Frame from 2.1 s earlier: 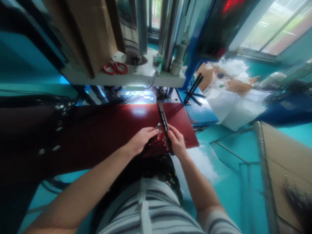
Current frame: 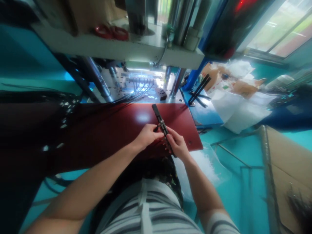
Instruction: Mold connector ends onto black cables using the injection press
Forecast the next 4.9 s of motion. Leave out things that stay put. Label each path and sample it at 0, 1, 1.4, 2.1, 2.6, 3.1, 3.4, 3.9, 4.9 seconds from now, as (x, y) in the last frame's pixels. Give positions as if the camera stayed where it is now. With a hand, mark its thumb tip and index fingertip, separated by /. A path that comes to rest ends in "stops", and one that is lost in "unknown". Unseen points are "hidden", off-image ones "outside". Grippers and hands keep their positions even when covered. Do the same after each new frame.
left hand: (166, 134)/(161, 136) (163, 127)/(159, 130) (163, 127)/(159, 130) (159, 124)/(157, 128) (148, 115)/(149, 121) (154, 123)/(151, 129) (154, 123)/(152, 130) (156, 118)/(152, 125) (131, 102)/(130, 103)

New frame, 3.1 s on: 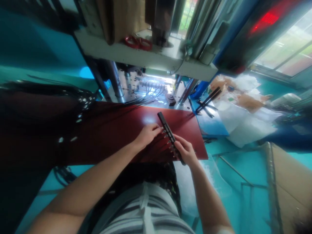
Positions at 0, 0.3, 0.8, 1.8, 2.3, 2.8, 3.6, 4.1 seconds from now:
black fixture bar: hidden hidden hidden hidden hidden hidden (165, 102) (175, 111)
bunch of black cables with connectors: (143, 99) (143, 99) (143, 99) (144, 99) (143, 99) (143, 109) (160, 130) (163, 144)
left hand: (163, 128)/(160, 134) (163, 128)/(160, 134) (165, 123)/(160, 129) (142, 105)/(140, 105) (140, 105)/(140, 104) (143, 114)/(143, 116) (174, 131)/(172, 135) (172, 145)/(171, 152)

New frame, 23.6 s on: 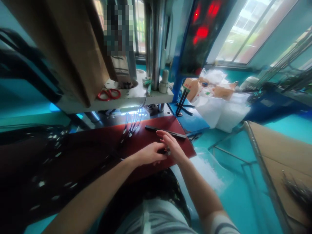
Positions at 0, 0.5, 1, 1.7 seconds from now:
black fixture bar: (166, 132) (163, 132) (173, 135) (168, 135)
bunch of black cables with connectors: (159, 152) (156, 145) (157, 144) (159, 147)
left hand: (167, 158)/(169, 155) (166, 144)/(163, 143) (166, 148)/(163, 147) (167, 148)/(165, 153)
right hand: (163, 135)/(158, 131) (173, 136)/(172, 128) (175, 147)/(176, 146) (172, 141)/(166, 141)

